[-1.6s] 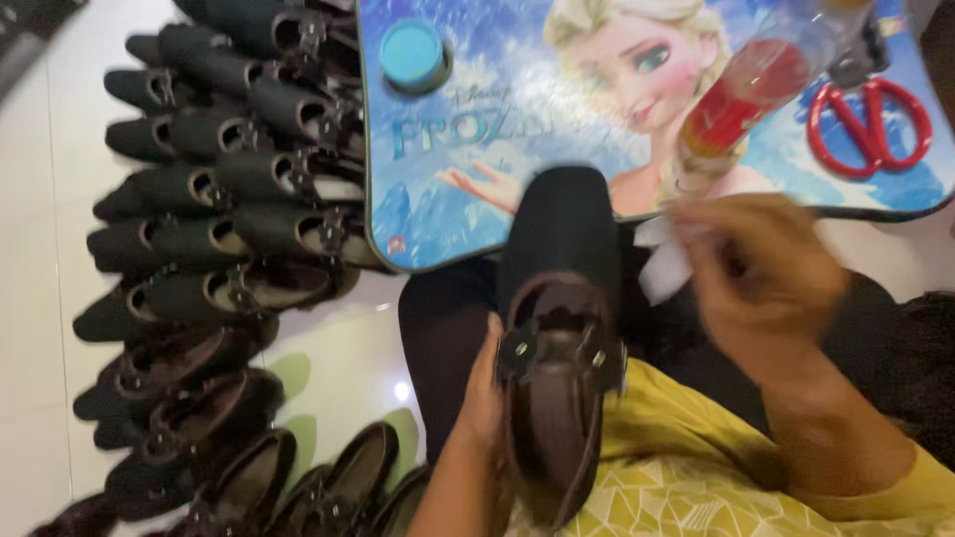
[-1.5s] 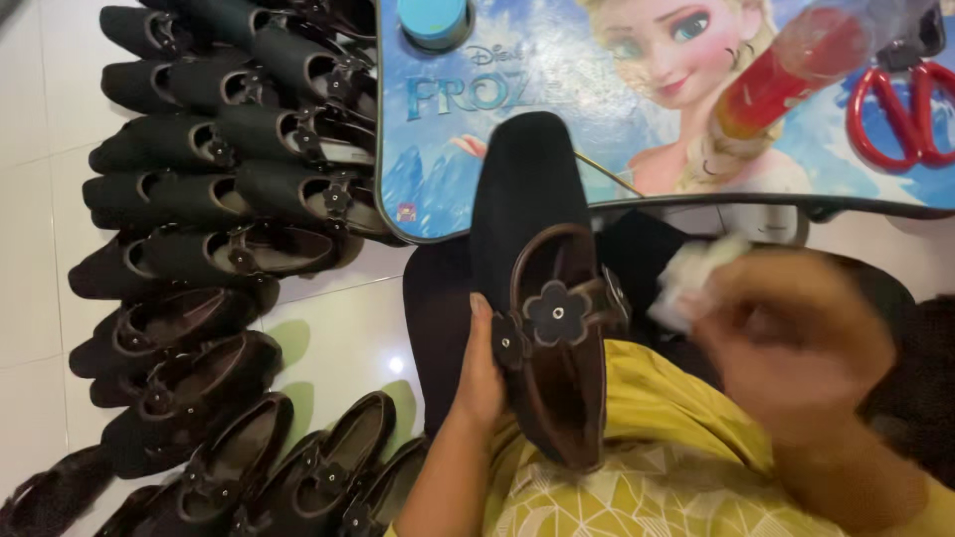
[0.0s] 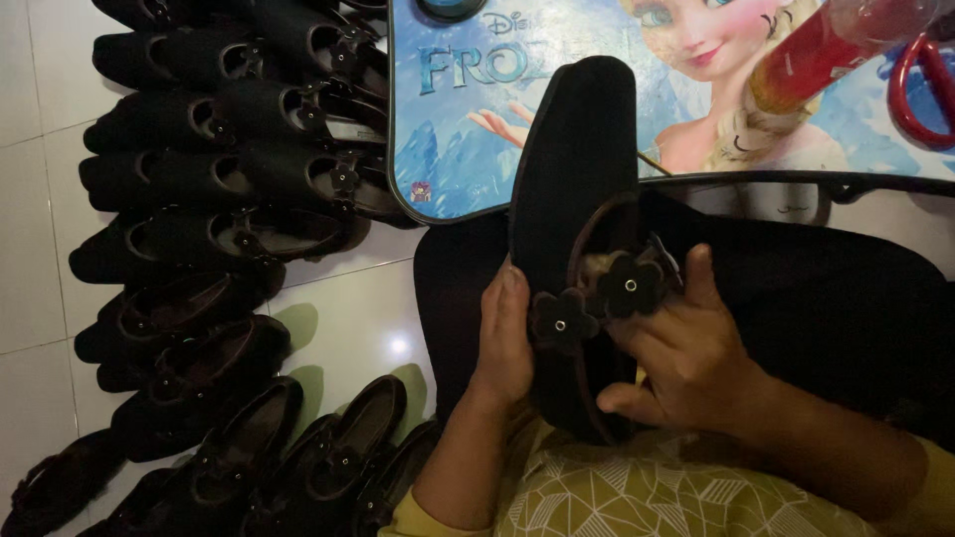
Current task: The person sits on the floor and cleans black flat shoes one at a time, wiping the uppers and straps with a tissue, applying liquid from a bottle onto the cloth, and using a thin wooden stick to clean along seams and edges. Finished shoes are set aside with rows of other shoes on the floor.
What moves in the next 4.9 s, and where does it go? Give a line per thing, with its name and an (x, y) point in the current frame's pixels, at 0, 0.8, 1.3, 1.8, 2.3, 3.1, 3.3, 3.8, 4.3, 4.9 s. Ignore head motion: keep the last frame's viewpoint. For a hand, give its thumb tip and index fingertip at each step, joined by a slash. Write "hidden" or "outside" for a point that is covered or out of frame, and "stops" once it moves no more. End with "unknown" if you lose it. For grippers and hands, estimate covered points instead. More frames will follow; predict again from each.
black flat shoe with flower strap: (579, 254) (541, 230) (565, 225) (647, 301) (680, 307) (943, 365) outside outside outside outside
white tissue: hidden (736, 361) (700, 343) (775, 308) (903, 238) outside outside outside outside outside
left hand: (503, 278)/(540, 271) (469, 263)/(546, 243) (511, 322)/(504, 274) (562, 307)/(608, 256) (601, 282)/(637, 278) (842, 286)/(837, 329) (901, 314)/(895, 330) (859, 345)/(861, 341) (842, 359)/(844, 353) (767, 350)/(782, 334)
right hand: (603, 402)/(610, 317) (747, 353)/(743, 334) (712, 362)/(703, 337) (798, 300)/(817, 277) (909, 213)/(941, 204) (927, 445)/(925, 430) outside outside outside outside

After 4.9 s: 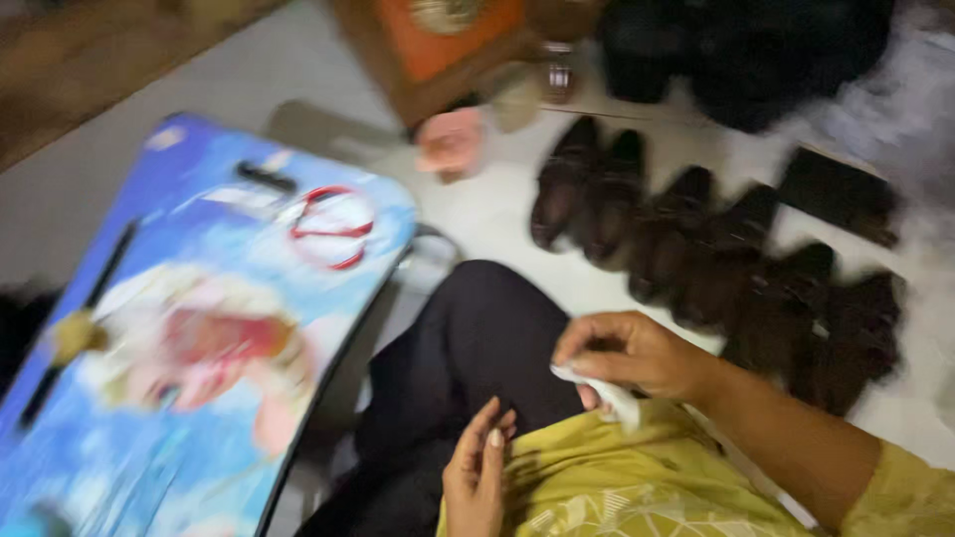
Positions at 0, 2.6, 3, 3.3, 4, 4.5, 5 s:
white tissue: (604, 395) hidden (128, 290) outside outside outside outside
plastic bottle with red label and yellow cap: (194, 337) (115, 315) (120, 337) stops
right hand: (579, 364)/(563, 362) (57, 277)/(13, 268) (129, 324)/(104, 317) outside outside outside outside

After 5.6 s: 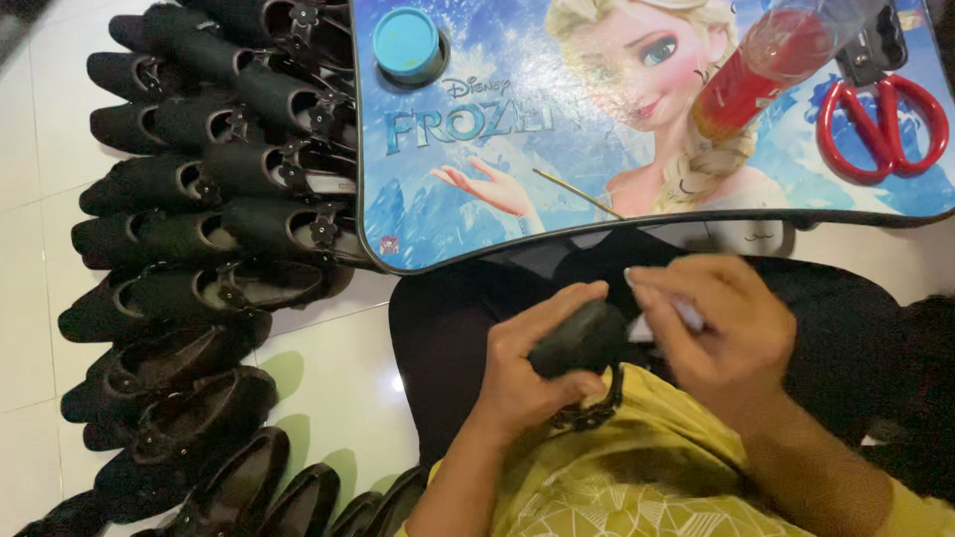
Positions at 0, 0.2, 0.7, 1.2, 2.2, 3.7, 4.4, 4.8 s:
black flat shoe with flower strap: (582, 358) (564, 361) (593, 385) (598, 383) (608, 381) (553, 317) (548, 309) (557, 323)
white tissue: (657, 313) (670, 325) (628, 405) (633, 387) (649, 407) (586, 388) hidden hidden
left hand: (592, 369)/(586, 274) (498, 240)/(562, 240) (542, 261)/(602, 276) (566, 272)/(588, 290) (601, 314)/(567, 272) (514, 342)/(526, 302) (527, 334)/(508, 279) (512, 371)/(503, 284)
right hand: (645, 305)/(644, 287) (678, 297)/(670, 283) (636, 422)/(632, 386) (635, 429)/(635, 384) (672, 449)/(652, 427) (586, 404)/(582, 371) (574, 425)/(593, 385) (575, 472)/(580, 447)

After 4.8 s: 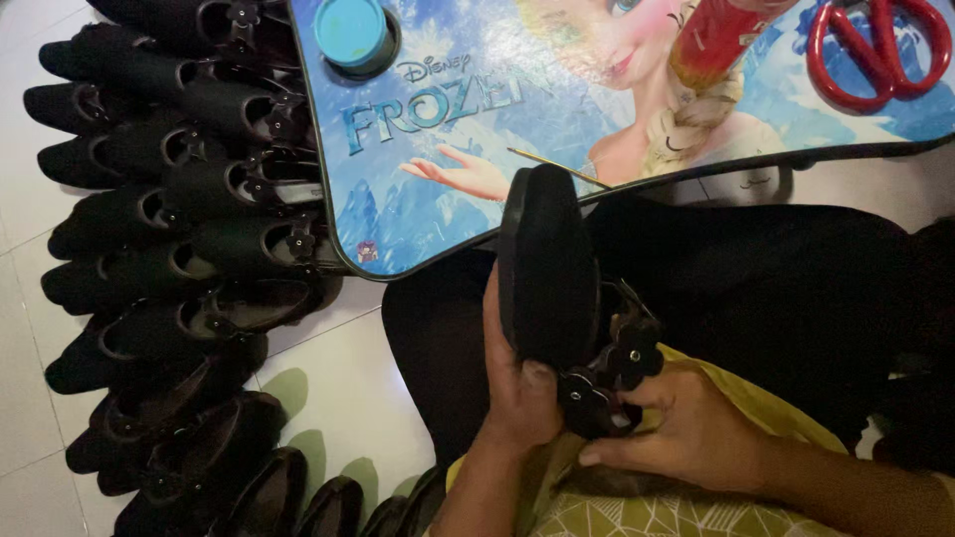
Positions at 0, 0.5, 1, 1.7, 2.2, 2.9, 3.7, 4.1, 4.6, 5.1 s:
black flat shoe with flower strap: (567, 306) (508, 310) (531, 313) (553, 325) (531, 333) (581, 361) (507, 323) (471, 351) (517, 364) (561, 374)
white tissue: hidden (712, 386) (604, 426) (599, 372) (609, 424) (767, 231) (878, 50) outside outside (897, 6)
plastic bottle with red label and yellow cap: (724, 33) (724, 33) (724, 33) (724, 33) (724, 33) (724, 33) outside outside outside (726, 31)
left hand: (526, 368)/(503, 273) (451, 338)/(466, 283) (470, 296)/(562, 254) (494, 307)/(573, 274) (493, 305)/(558, 281) (527, 342)/(566, 339) (426, 309)/(456, 293) (400, 309)/(435, 287) (453, 303)/(496, 280) (484, 271)/(527, 247)
right hand: (606, 459)/(607, 431) (732, 375)/(710, 347) (605, 445)/(597, 432) (604, 408)/(585, 392) (634, 408)/(612, 392) (841, 139)/(846, 121) outside outside outside (849, 13)/outside

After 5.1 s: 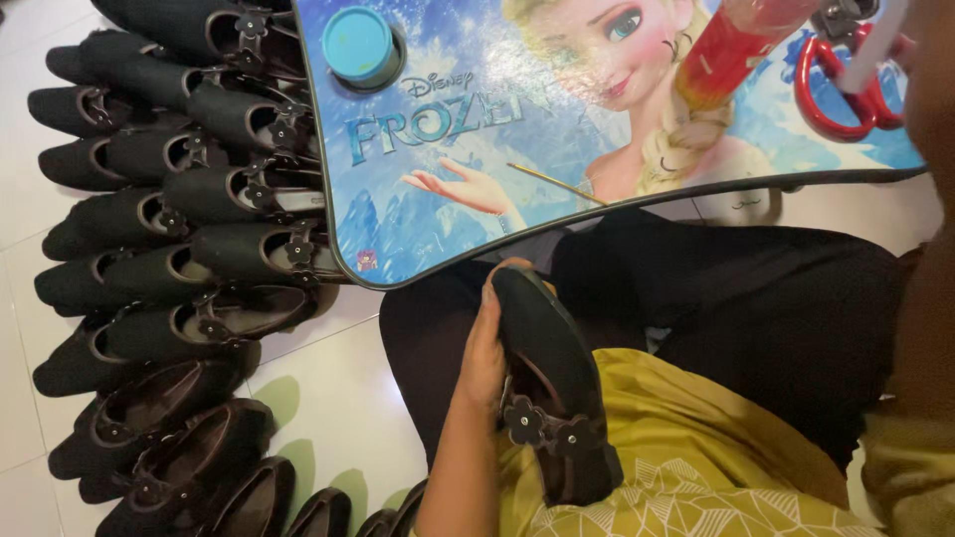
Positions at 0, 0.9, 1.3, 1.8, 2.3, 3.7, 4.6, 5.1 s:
black flat shoe with flower strap: (555, 388) (561, 391) (542, 387) (534, 390) (548, 393) (557, 386) (559, 381) (563, 378)
white tissue: (874, 45) (568, 299) (583, 356) (578, 381) (570, 402) (639, 470) (658, 441) (668, 425)
left hand: (481, 284)/(523, 262) (503, 291)/(538, 270) (487, 296)/(523, 271) (495, 293)/(520, 279) (504, 285)/(534, 275) (490, 288)/(539, 292) (487, 288)/(503, 283) (512, 366)/(543, 329)
right hand: (831, 50)/(845, 4) (594, 331)/(574, 305) (597, 361)/(575, 340) (607, 399)/(578, 378) (600, 436)/(567, 408) (669, 481)/(642, 475) (639, 529)/(622, 516) (677, 380)/(663, 386)

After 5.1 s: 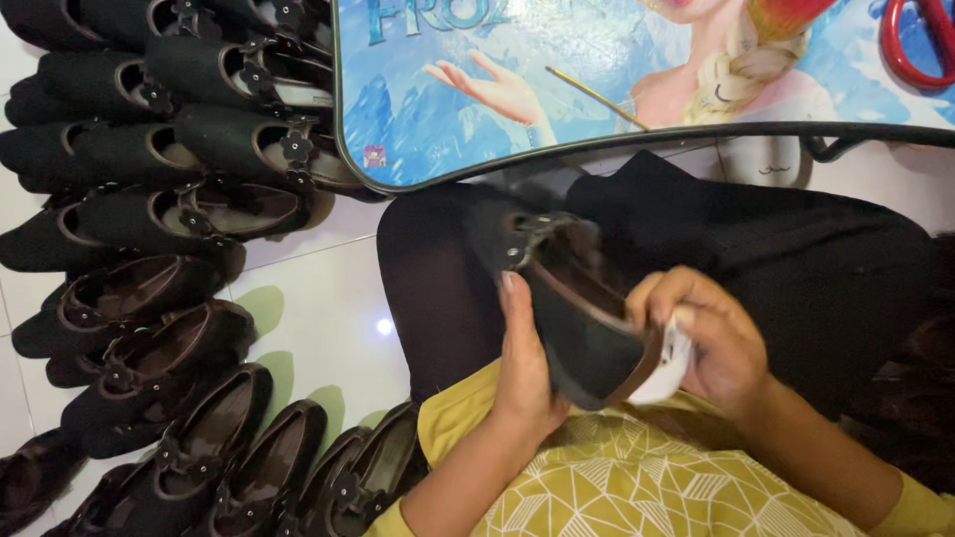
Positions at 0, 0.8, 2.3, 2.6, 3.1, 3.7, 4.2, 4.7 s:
black flat shoe with flower strap: (564, 306) (560, 304) (569, 273) (580, 276) (641, 330) (591, 335) (781, 370) outside
white tissue: (666, 362) (626, 403) (645, 391) (661, 400) (771, 260) (820, 333) (807, 534) (867, 502)
left hand: (514, 285)/(549, 255) (559, 315)/(504, 266) (568, 326)/(506, 250) (571, 319)/(519, 240) (606, 385)/(603, 306) (579, 352)/(580, 278) (712, 336)/(728, 330) (782, 441)/(790, 417)
right hand: (683, 318)/(667, 324) (649, 415)/(628, 403) (617, 346)/(611, 329) (674, 378)/(655, 362) (726, 252)/(730, 230) (825, 351)/(820, 341) (781, 515)/(768, 502) (882, 487)/(879, 473)

